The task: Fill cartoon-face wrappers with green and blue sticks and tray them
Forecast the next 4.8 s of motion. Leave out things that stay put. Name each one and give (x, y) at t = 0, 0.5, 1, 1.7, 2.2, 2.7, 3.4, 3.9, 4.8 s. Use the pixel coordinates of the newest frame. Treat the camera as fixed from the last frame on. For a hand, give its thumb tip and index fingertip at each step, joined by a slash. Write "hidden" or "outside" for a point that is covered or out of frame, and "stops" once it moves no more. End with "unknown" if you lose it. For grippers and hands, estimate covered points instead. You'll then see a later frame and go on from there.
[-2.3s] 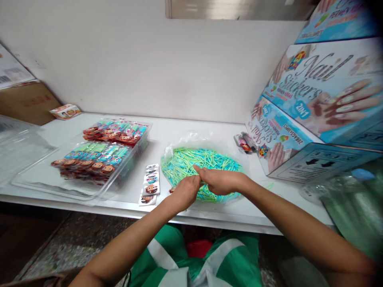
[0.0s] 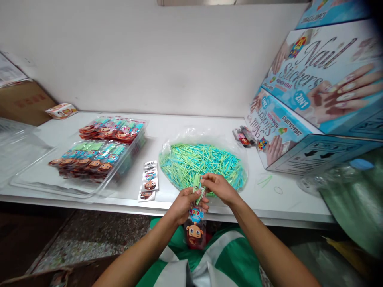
cartoon-face wrapper: (196, 222) (196, 223) (196, 223) (194, 223) (191, 221) (190, 218) (187, 197) (185, 191) (165, 176)
small bunch of green sticks: (197, 190) (199, 191) (199, 191) (200, 191) (201, 190) (199, 190) (190, 181) (184, 180) (165, 169)
left hand: (203, 191)/(204, 194) (203, 191)/(205, 195) (203, 191)/(206, 195) (202, 191)/(205, 198) (200, 192)/(204, 199) (201, 190)/(204, 199) (191, 182)/(196, 182) (189, 186)/(190, 172) (165, 176)/(167, 171)
right hand: (202, 182)/(201, 182) (202, 182)/(203, 185) (201, 182)/(200, 182) (202, 179)/(198, 174) (204, 176)/(204, 182) (201, 174)/(199, 179) (201, 176)/(201, 181) (197, 177)/(195, 180) (195, 167)/(195, 169)

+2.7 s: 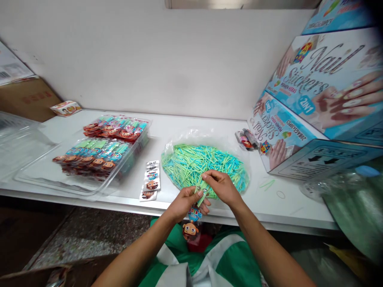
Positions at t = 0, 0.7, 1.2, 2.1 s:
cartoon-face wrapper: (193, 219) (190, 198) (188, 192) (169, 176)
small bunch of green sticks: (202, 191) (193, 182) (187, 181) (169, 169)
left hand: (205, 191)/(207, 200) (195, 183)/(199, 183) (193, 186)/(194, 173) (169, 176)/(170, 171)
right hand: (204, 175)/(203, 180) (205, 177)/(205, 182) (201, 178)/(199, 181) (200, 168)/(199, 169)

